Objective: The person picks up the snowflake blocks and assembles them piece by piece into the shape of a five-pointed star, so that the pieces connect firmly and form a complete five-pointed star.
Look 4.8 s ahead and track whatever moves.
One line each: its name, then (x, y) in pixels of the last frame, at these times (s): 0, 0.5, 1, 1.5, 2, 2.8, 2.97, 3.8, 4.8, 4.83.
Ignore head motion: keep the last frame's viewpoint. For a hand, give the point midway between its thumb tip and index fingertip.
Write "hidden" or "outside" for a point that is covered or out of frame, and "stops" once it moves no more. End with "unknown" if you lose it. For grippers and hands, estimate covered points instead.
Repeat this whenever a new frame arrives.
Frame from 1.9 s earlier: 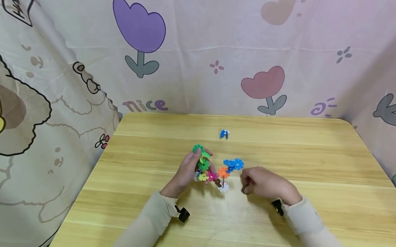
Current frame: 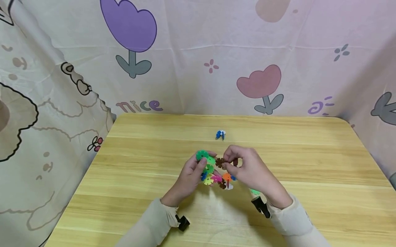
brown snowflake block: (220, 163) (222, 161) (219, 160) (217, 161) (216, 164) (214, 162) (213, 160) (210, 160) (206, 162) (206, 162)
left hand: (208, 157) (210, 161) (208, 159) (208, 158) (209, 159) (208, 160) (204, 156) (206, 161) (207, 166) (207, 166)

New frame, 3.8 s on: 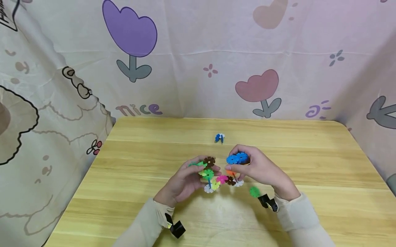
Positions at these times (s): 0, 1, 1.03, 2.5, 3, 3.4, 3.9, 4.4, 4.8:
multicolored snowflake block assembly: (220, 178) (214, 184) (214, 184) (213, 188) stops
brown snowflake block: (210, 162) (205, 165) (205, 165) (207, 167) (206, 167) (207, 169) stops
blue and white snowflake block cluster: (219, 138) (219, 138) (219, 138) (219, 142) (211, 154) (211, 157) (215, 156) stops
left hand: (206, 164) (206, 169) (206, 169) (205, 174) (205, 175) (206, 176) stops
right hand: (224, 167) (217, 167) (218, 166) (223, 144) (217, 160) (217, 165) (220, 168) (215, 166) (210, 163)

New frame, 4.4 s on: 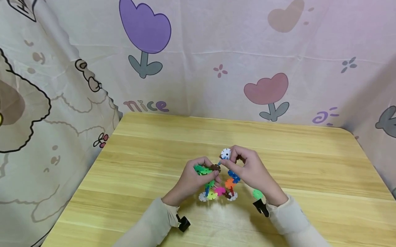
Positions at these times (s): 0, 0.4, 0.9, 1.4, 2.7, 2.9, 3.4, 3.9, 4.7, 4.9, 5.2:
multicolored snowflake block assembly: (219, 189) (219, 188) (218, 186) (216, 185) (218, 181) (219, 178) (226, 179) (225, 180) (225, 182) stops
brown snowflake block: (215, 168) (216, 169) (214, 166) (213, 167) (210, 161) (210, 159) (212, 162) stops
blue and white snowflake block cluster: (225, 156) (225, 158) (226, 154) (222, 158) (218, 150) (216, 147) (214, 152) (213, 154) (214, 156) stops
left hand: (213, 175) (214, 176) (212, 173) (211, 173) (208, 166) (202, 159) (210, 157) (214, 159) stops
right hand: (223, 165) (218, 162) (219, 159) (219, 163) (224, 152) (225, 158) (228, 166) (228, 169) (240, 163) (254, 176) (252, 193)

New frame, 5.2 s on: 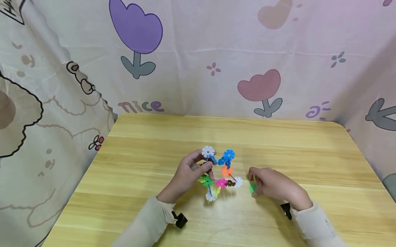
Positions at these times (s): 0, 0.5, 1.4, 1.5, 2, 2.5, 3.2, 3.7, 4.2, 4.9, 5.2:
green snowflake block: (254, 189) (252, 189) (223, 166) (223, 166) (222, 169) (220, 168) (218, 169) (220, 166) (220, 165) stops
right hand: (248, 189) (250, 190) (223, 170) (224, 168) (222, 175) (220, 174) (219, 172) (219, 169) (221, 168) (220, 163) (233, 146)

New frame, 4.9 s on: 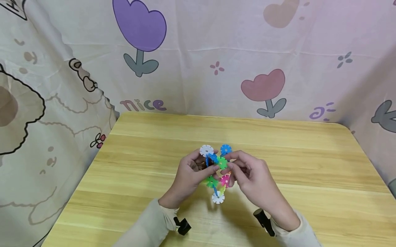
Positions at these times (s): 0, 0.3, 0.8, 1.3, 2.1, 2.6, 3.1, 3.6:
right hand: (223, 164) (236, 147) (223, 158) (227, 159) (227, 160) (226, 160) stops

